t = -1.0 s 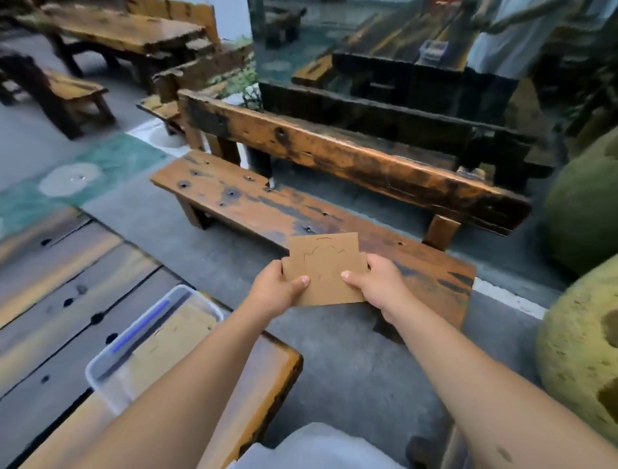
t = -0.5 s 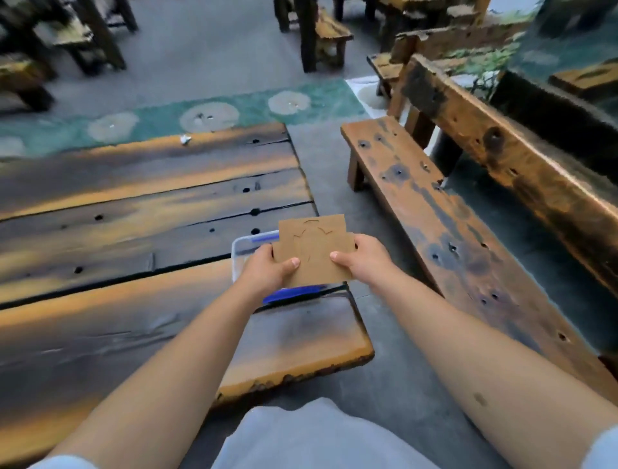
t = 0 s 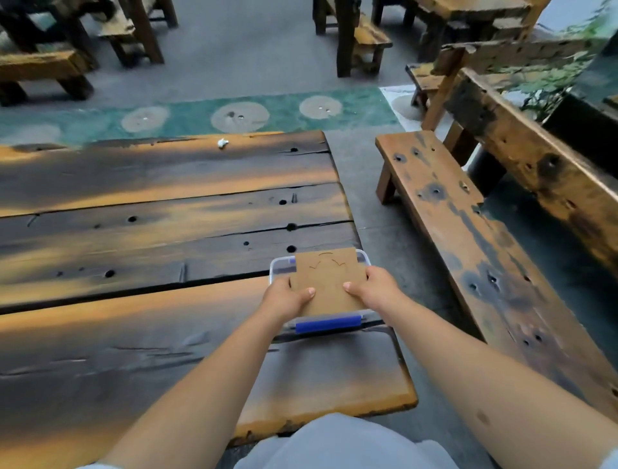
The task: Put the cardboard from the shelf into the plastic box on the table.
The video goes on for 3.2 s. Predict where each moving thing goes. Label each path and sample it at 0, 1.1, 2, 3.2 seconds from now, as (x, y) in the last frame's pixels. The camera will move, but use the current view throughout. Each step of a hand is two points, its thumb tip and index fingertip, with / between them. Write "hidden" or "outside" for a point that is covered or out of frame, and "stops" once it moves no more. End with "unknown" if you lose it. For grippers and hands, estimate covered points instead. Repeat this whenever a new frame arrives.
brown die-cut cardboard: (328, 281) (325, 294) (324, 300) (329, 298)
left hand: (312, 288)/(305, 282) (314, 301)/(299, 287) (311, 291)/(298, 286) (311, 284)/(306, 295)
right hand: (343, 284)/(350, 279) (343, 296)/(354, 280) (330, 290)/(350, 283) (327, 276)/(338, 289)

